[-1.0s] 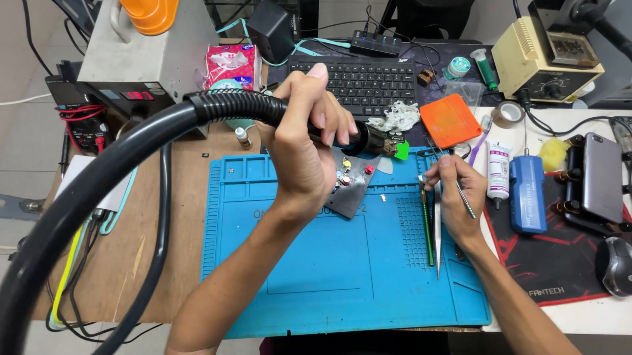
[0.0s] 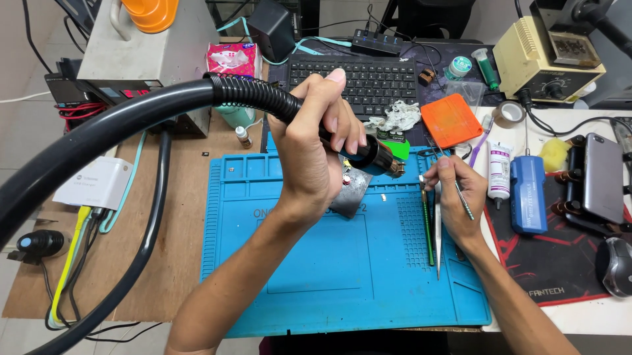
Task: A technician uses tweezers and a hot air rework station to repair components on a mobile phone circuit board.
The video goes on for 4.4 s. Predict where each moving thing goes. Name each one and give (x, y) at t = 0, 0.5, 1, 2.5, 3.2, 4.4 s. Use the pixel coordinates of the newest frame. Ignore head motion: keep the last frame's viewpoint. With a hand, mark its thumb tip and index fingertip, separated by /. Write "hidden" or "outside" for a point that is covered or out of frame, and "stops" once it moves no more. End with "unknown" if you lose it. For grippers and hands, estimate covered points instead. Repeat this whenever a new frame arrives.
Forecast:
black hot air gun with hose: (344, 139) (345, 137) (348, 142) (360, 149) (366, 142) (352, 146)
metal tweezers: (453, 183) (452, 185) (452, 186) (451, 162) stops
left hand: (342, 79)/(325, 130) (338, 77)/(324, 129) (350, 83)/(332, 135) (349, 77)/(334, 132) (369, 68)/(343, 121) (367, 78)/(336, 126)
right hand: (443, 159)/(426, 177) (440, 162)/(424, 179) (439, 163)/(423, 179) (474, 162)/(435, 159) (485, 160)/(439, 161) (476, 165)/(438, 163)

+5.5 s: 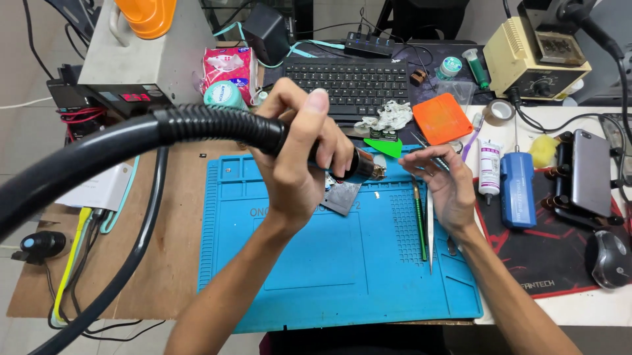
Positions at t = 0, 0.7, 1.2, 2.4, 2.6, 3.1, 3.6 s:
black hot air gun with hose: (329, 157) (309, 204) (314, 211) stops
metal tweezers: (436, 158) (432, 160) (442, 173) (436, 180) stops
left hand: (323, 98)/(306, 132) (276, 190)/(290, 223) (273, 198)/(284, 231) (277, 194)/(285, 226) (274, 194)/(283, 225) (272, 195)/(281, 225) (276, 196)/(290, 227)
right hand: (451, 157)/(420, 157) (456, 159)/(414, 157) (433, 157)/(414, 159) (416, 165)/(407, 168) (409, 168)/(403, 171) stops

